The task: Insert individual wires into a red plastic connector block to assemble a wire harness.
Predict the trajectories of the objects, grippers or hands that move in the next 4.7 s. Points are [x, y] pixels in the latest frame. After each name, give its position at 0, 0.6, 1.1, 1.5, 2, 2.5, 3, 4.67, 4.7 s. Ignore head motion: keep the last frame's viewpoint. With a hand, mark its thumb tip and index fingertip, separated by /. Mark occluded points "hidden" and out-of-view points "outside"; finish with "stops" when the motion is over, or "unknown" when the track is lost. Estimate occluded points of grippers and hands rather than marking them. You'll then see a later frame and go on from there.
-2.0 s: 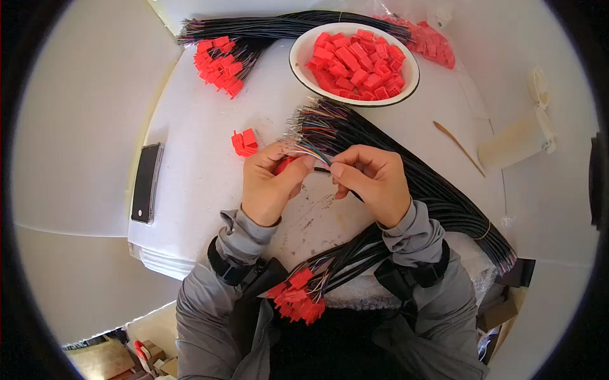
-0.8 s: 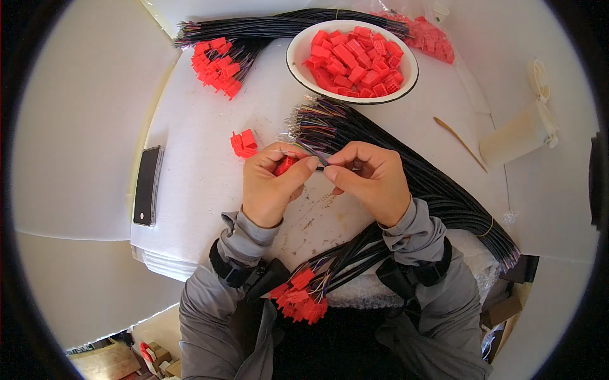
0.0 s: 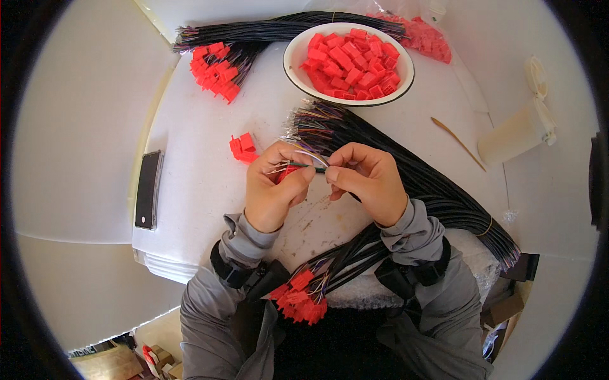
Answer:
red plastic connector block: [288, 173] [286, 177] [285, 172] [277, 172] [279, 170] [285, 166] hidden [301, 156] [303, 155]
black cable with colored wires: [324, 167] [330, 164] [339, 155] [334, 155] [334, 157] [341, 153] [339, 153] [352, 141] [353, 141]
left hand: [309, 169]/[306, 160] [311, 175]/[309, 166] [313, 168]/[307, 149] [306, 166]/[302, 158] [304, 163]/[302, 162] [302, 158]/[304, 154] [300, 159]/[308, 158] [306, 166]/[313, 141] [307, 166]/[313, 140]
right hand: [330, 172]/[327, 167] [335, 163]/[328, 163] [339, 155]/[340, 152] [334, 160]/[335, 157] [331, 167]/[331, 159] [339, 153]/[337, 148] [337, 157]/[340, 151] [348, 147]/[349, 143] [348, 146]/[349, 143]

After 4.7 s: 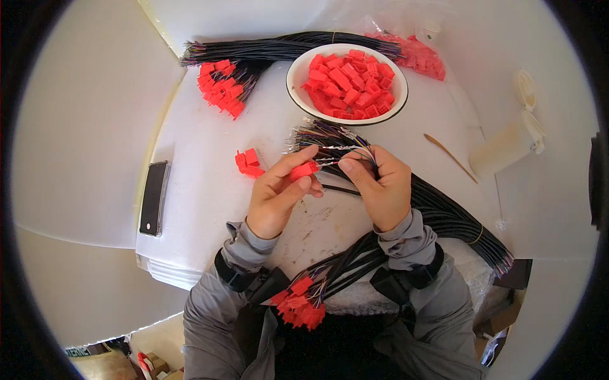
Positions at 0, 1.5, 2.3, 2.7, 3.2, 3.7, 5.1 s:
red plastic connector block: [304, 170] [310, 174] [309, 174] [309, 175] [306, 175] [293, 174] [319, 180]
black cable with colored wires: [349, 158] [351, 162] [347, 167] [346, 167] [341, 166] [330, 171] [339, 171]
left hand: [307, 180]/[313, 156] [310, 182]/[310, 163] [304, 180]/[309, 163] [305, 181]/[308, 165] [304, 179]/[303, 161] [302, 178]/[299, 164] [309, 177]/[313, 167]
right hand: [345, 162]/[346, 159] [340, 168]/[343, 166] [334, 176]/[340, 172] [332, 177]/[337, 172] [332, 174]/[338, 167] [327, 180]/[335, 177] [335, 178]/[337, 169]

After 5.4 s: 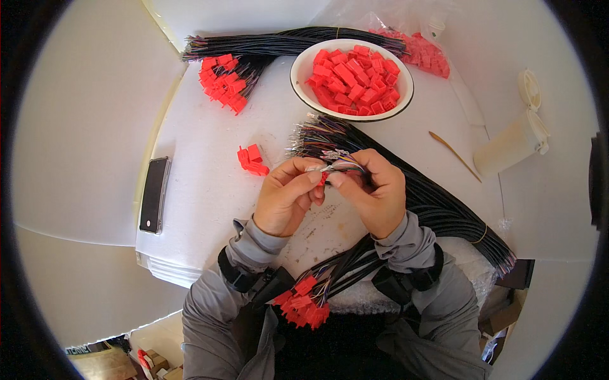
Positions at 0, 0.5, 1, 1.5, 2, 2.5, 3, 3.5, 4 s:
red plastic connector block: [323, 178] [316, 170] [315, 167] [316, 168] [317, 170] [316, 172] [316, 173] [311, 166] [319, 166]
black cable with colored wires: [346, 165] [360, 160] [361, 158] [356, 160] [358, 161] [351, 162] [348, 163] [345, 158] [346, 158]
left hand: [314, 173]/[318, 165] [313, 173]/[317, 154] [307, 170]/[313, 151] [306, 169]/[317, 157] [310, 174]/[315, 156] [311, 177]/[314, 158] [312, 178]/[316, 160] [306, 169]/[311, 152] [308, 158]/[316, 148]
right hand: [339, 176]/[340, 164] [350, 163]/[354, 162] [351, 160]/[355, 159] [342, 167]/[346, 163] [341, 167]/[346, 164] [338, 173]/[345, 167] [337, 173]/[342, 167] [339, 166]/[344, 160] [338, 166]/[341, 164]

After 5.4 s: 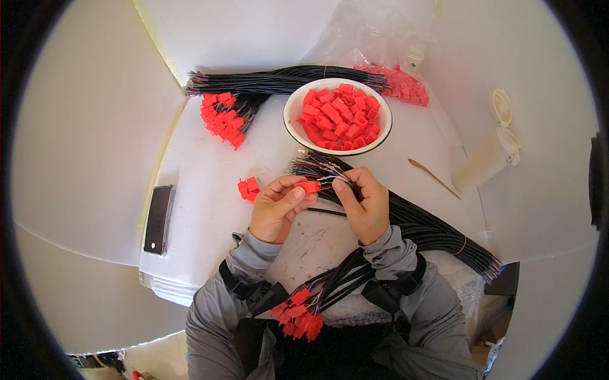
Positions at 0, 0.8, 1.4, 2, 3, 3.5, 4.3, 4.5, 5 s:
red plastic connector block: [306, 187] [306, 191] [307, 193] [303, 193] [292, 194] [287, 197] [286, 196] [281, 197] [275, 195]
black cable with colored wires: [343, 180] [338, 185] [337, 185] [333, 185] [320, 187] [319, 188] stops
left hand: [296, 189]/[301, 178] [299, 194]/[302, 181] [299, 196]/[301, 185] [300, 195]/[302, 183] [297, 193]/[298, 187] [303, 201]/[302, 190] [301, 198]/[300, 188] [298, 196]/[297, 188] [288, 186]/[291, 186]
right hand: [338, 182]/[343, 182] [331, 190]/[334, 185] [328, 191]/[332, 186] [328, 189]/[331, 185] [324, 195]/[329, 191] [325, 196]/[330, 192] [323, 201]/[325, 191] [328, 196]/[325, 193] [339, 182]/[330, 185]

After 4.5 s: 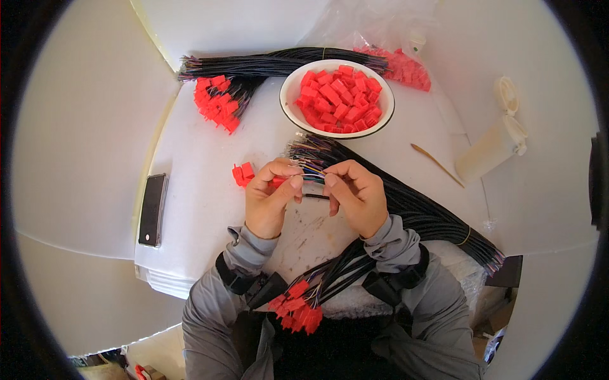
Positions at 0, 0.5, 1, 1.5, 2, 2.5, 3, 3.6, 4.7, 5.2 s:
red plastic connector block: [279, 182] [273, 180] [278, 181] [281, 184] [279, 184] [282, 187] [283, 185] [290, 187] [288, 187] [296, 190]
left hand: [297, 181]/[296, 173] [286, 171]/[289, 170] [294, 180]/[292, 171] [300, 186]/[297, 176] [298, 179]/[296, 166] [304, 183]/[308, 177] [303, 184]/[307, 175] [309, 189]/[308, 177] [307, 187]/[301, 181] [310, 189]/[311, 183]
right hand: [329, 181]/[325, 179] [341, 166]/[331, 169] [331, 178]/[331, 175] [327, 184]/[330, 177] stops

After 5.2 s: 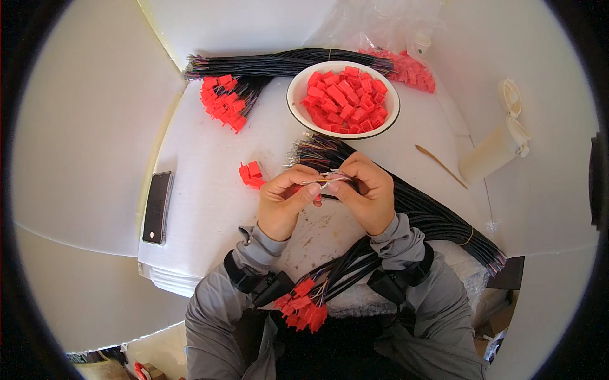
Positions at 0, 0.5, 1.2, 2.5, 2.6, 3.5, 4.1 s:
red plastic connector block: [303, 189] [310, 175] [309, 175] [309, 177] [309, 177] [306, 178] [313, 182]
black cable with colored wires: [334, 178] [347, 171] [343, 172] stops
left hand: [316, 188]/[317, 182] [308, 178]/[311, 162] [303, 177]/[306, 165] [308, 177]/[312, 172] [308, 177]/[312, 172] [308, 178]/[311, 174] [310, 182]/[317, 175]
right hand: [332, 186]/[334, 179] [342, 173]/[346, 172] [342, 174]/[348, 174] [336, 178]/[341, 172] stops

